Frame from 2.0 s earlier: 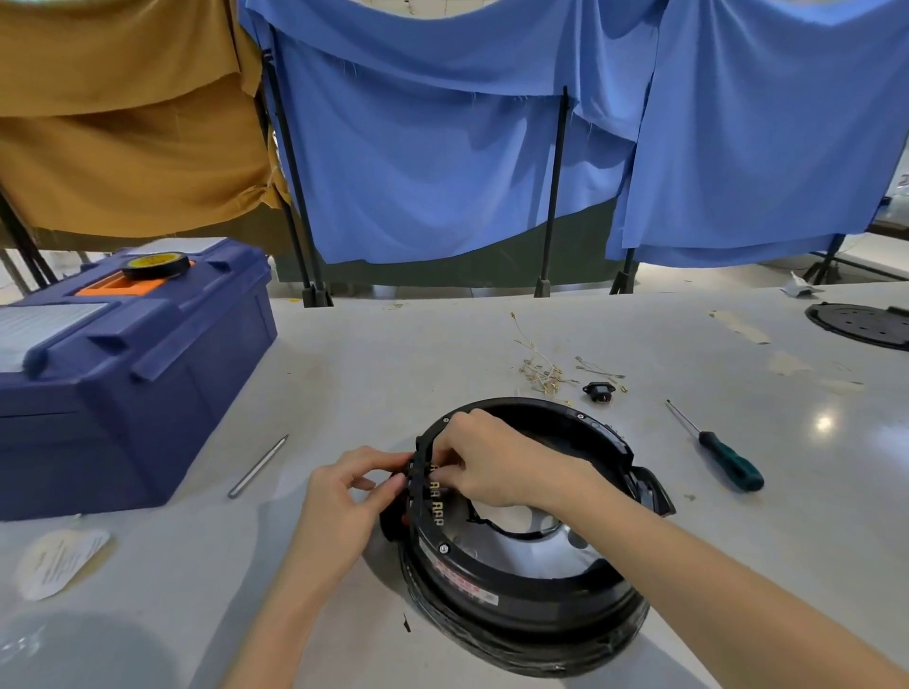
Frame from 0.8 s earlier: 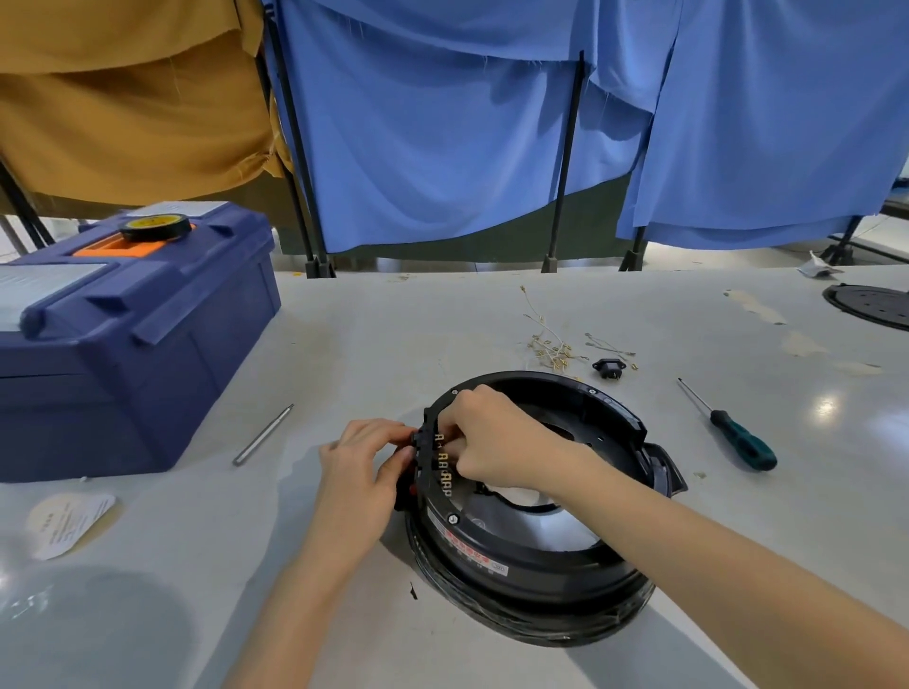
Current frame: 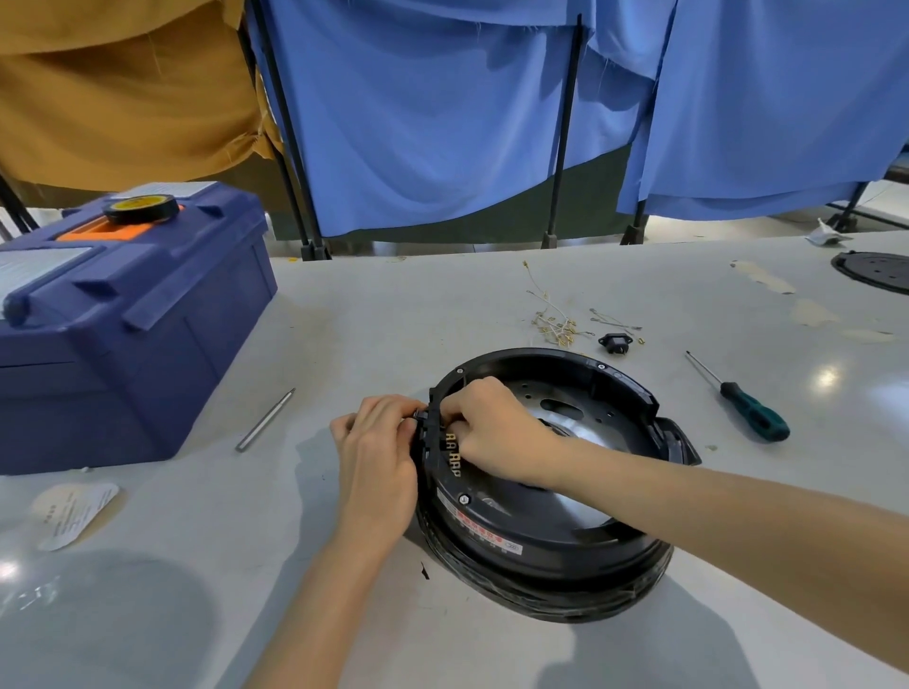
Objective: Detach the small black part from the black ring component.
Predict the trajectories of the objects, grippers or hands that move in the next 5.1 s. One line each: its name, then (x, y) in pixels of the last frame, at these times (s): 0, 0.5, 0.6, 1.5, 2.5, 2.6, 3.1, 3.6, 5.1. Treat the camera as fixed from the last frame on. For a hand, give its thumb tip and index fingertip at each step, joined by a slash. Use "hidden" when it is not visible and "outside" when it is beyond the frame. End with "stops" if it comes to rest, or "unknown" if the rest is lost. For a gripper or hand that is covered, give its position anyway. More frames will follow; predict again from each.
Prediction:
small black and red switch: (432, 419) (401, 417) (387, 403) (648, 377) stops
left hand: (402, 423)/(428, 411) (372, 409)/(402, 407) (367, 400)/(393, 394) (451, 407)/(453, 370) (411, 439)/(417, 432) (410, 448)/(416, 430) (412, 441)/(426, 422) (410, 441)/(426, 432) (408, 447)/(427, 426)
right hand: (466, 422)/(466, 437) (439, 417)/(448, 413) (438, 382)/(445, 389) (657, 370)/(653, 381) (476, 421)/(474, 426) (453, 436)/(452, 440) (455, 428)/(473, 441) (456, 424)/(450, 435) (467, 437)/(471, 442)

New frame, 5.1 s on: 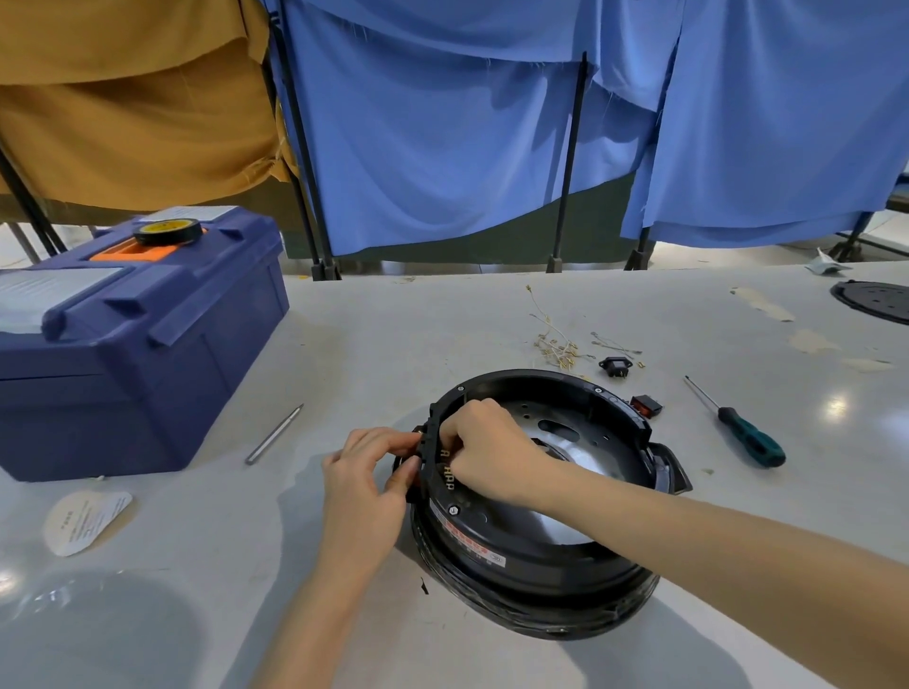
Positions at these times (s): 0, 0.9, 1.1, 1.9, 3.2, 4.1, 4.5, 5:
small black and red switch: (430, 453) (425, 451) (424, 450) (401, 441) (662, 396) stops
left hand: (411, 463)/(430, 443) (408, 466)/(428, 447) (405, 467)/(425, 449) (388, 443)/(398, 426) (442, 416)/(441, 393) (418, 485)/(420, 455) (416, 484)/(419, 465) (418, 483)/(420, 469)
right hand: (468, 455)/(472, 459) (462, 449)/(445, 456) (463, 449)/(446, 458) (444, 434)/(455, 436) (683, 387)/(669, 395) (449, 470)/(446, 480) (458, 461)/(459, 474) (471, 461)/(465, 474)

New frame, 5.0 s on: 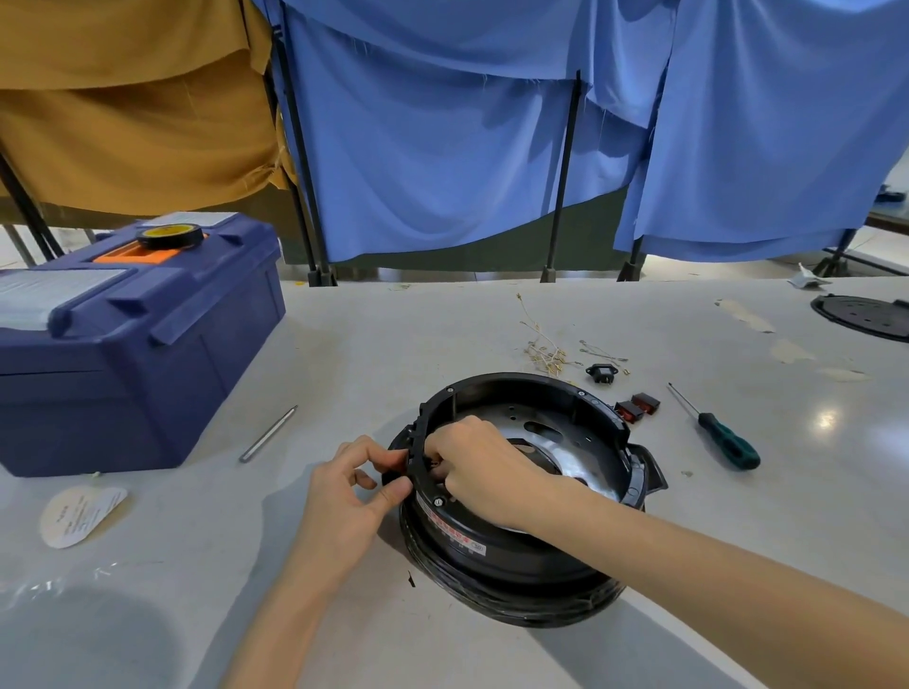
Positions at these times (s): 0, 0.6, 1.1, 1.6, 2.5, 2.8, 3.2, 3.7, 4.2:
small black and red switch: (416, 465) (414, 462) (415, 459) (413, 458) (400, 461) (385, 421) (549, 343) (653, 382) (649, 387)
left hand: (407, 482)/(408, 467) (406, 469)/(409, 462) (405, 470)/(408, 467) (405, 468)/(407, 464) (401, 469)/(406, 457) (384, 419)/(391, 420) (461, 404)/(437, 375) (432, 447)/(441, 390) (433, 445)/(440, 388)
right hand: (458, 460)/(452, 473) (434, 455)/(448, 462) (436, 447)/(443, 459) (442, 456)/(459, 460) (442, 463)/(434, 480) (417, 422)/(418, 414) (549, 347)/(553, 339) (660, 371)/(657, 372) (652, 361)/(640, 363)

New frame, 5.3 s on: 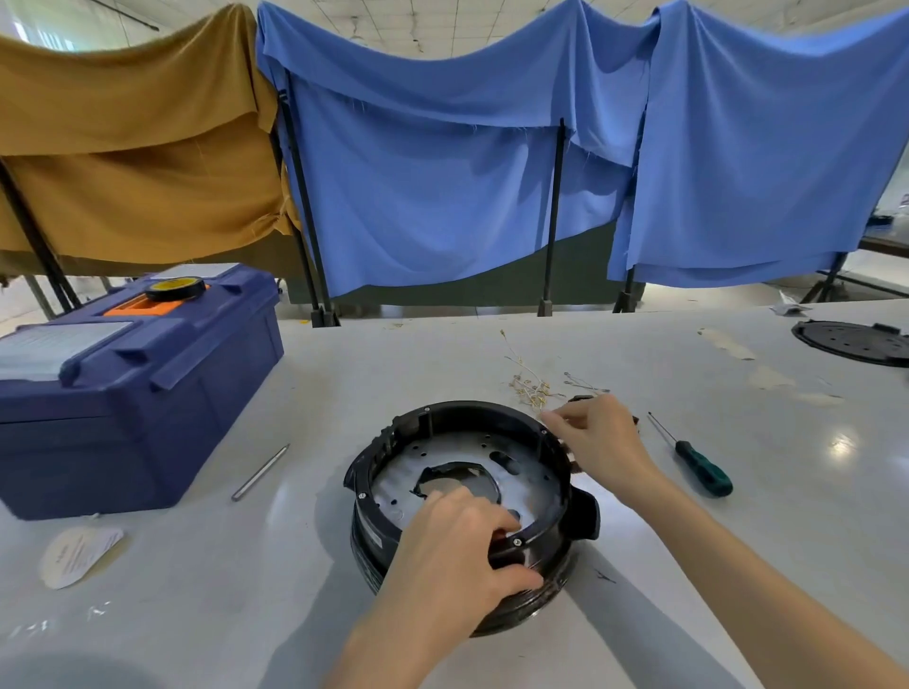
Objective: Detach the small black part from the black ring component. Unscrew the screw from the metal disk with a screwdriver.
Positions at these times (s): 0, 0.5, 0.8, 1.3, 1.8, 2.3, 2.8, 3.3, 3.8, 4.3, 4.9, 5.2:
black ring housing with metal disk: (464, 509) (465, 505) (465, 469) (484, 408) (461, 416) (490, 468) (492, 485) (503, 505) (515, 525) (513, 528) stops
green-handled screwdriver: (695, 460) (695, 460) (695, 460) (695, 460) (695, 460) (695, 460) (695, 460) (695, 460) (695, 460) (700, 462) (623, 382) (584, 375)
left hand: (555, 561)/(533, 504) (555, 545)/(544, 496) (530, 455)/(517, 413) (455, 324)/(453, 320) (372, 362)/(386, 371) (385, 416)/(400, 469) (391, 488)/(379, 498) (490, 453)/(489, 418) (524, 498)/(535, 453) (518, 500)/(533, 454) (512, 505)/(534, 457) (506, 512)/(531, 460)
right hand: (546, 416)/(550, 439) (571, 438)/(567, 465) (557, 447)/(545, 458) (539, 421)/(541, 414) (564, 434)/(540, 413) (597, 423)/(568, 431) (586, 411)/(551, 420) (562, 405)/(532, 402) (555, 400)/(551, 416) (683, 466)/(663, 443) (626, 380)/(621, 373) (579, 396)/(576, 366)

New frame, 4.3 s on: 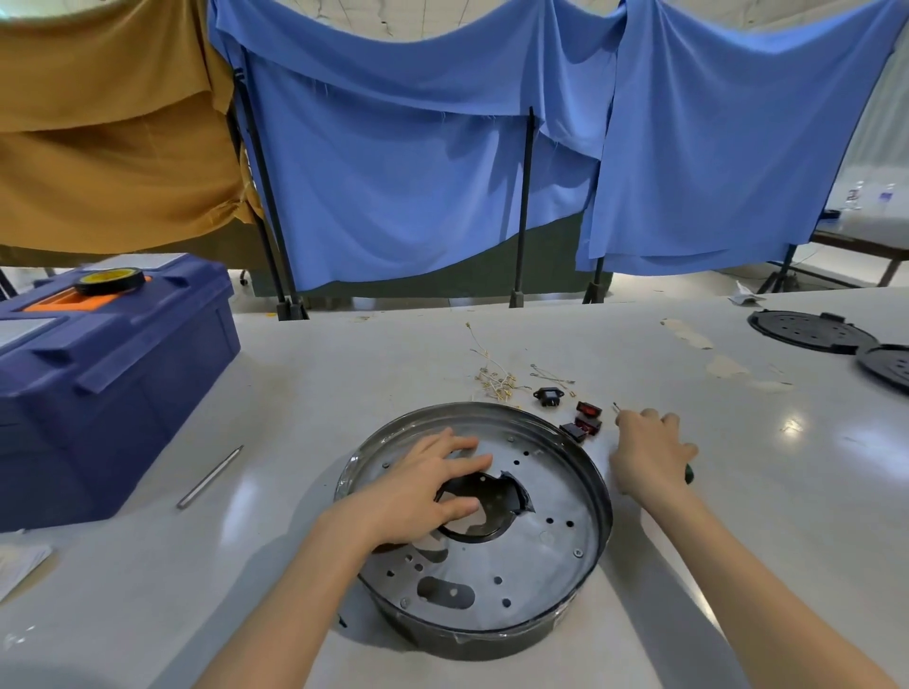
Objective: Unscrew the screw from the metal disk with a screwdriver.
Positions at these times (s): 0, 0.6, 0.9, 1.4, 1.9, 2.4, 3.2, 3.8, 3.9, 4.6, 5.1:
green-handled screwdriver: (659, 452) (583, 374) (543, 367) (571, 380) (565, 379) (549, 372) (518, 359) (506, 361) stops
left hand: (479, 497)/(495, 448) (473, 502)/(495, 452) (467, 510)/(493, 455) (466, 511)/(491, 456) (466, 511)/(491, 457) (466, 512)/(493, 457) (526, 366)/(533, 367) (522, 372)/(515, 374) stops
right hand: (643, 456)/(624, 434) (587, 372)/(581, 365) (540, 389)/(537, 359) (578, 333)/(588, 336) (570, 337)/(584, 334) (543, 340)/(555, 330) (513, 335)/(491, 312) (489, 335)/(481, 313) (499, 334)/(486, 308) (482, 341)/(480, 322) (510, 338)/(491, 310)

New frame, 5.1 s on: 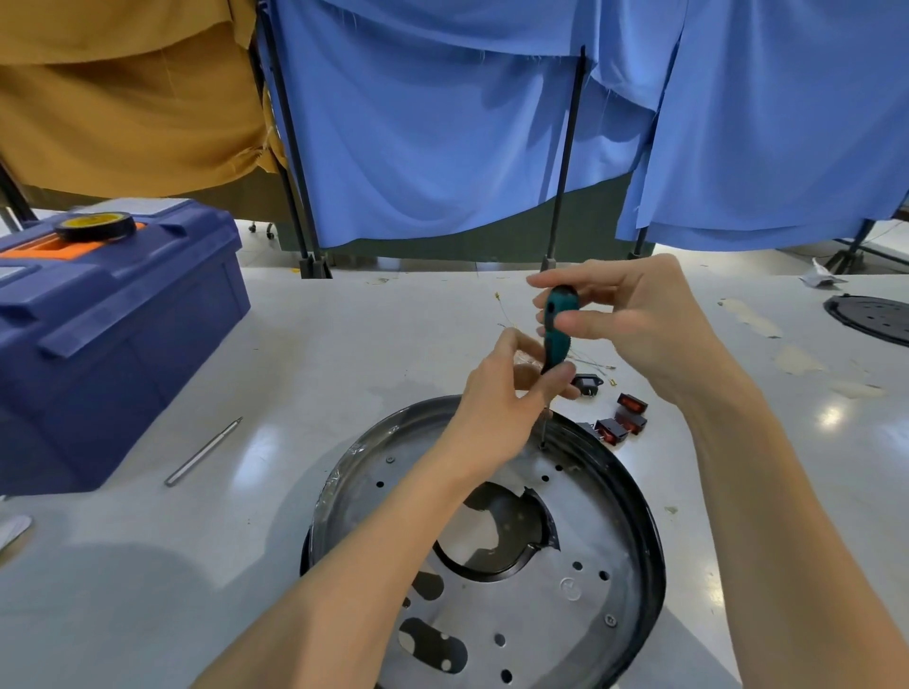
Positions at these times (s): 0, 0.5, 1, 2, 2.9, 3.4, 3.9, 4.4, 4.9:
black ring housing with metal disk: (484, 546) (484, 546) (484, 546) (451, 545) (428, 543) stops
green-handled screwdriver: (554, 352) (557, 351) (552, 351) (543, 357) (514, 352) stops
left hand: (571, 360)/(556, 356) (557, 361)/(569, 356) (560, 358)/(566, 364) (516, 434)/(533, 389) (506, 361)/(528, 356) (524, 372)/(524, 373) (525, 363)/(526, 357) (512, 363)/(532, 356) (515, 365)/(530, 363)
right hand: (554, 319)/(534, 282) (578, 319)/(543, 291) (539, 312)/(524, 289) (545, 318)/(526, 290) (521, 314)/(496, 292) (496, 323)/(487, 295) (497, 318)/(480, 282) (527, 320)/(495, 290) (522, 321)/(489, 298)

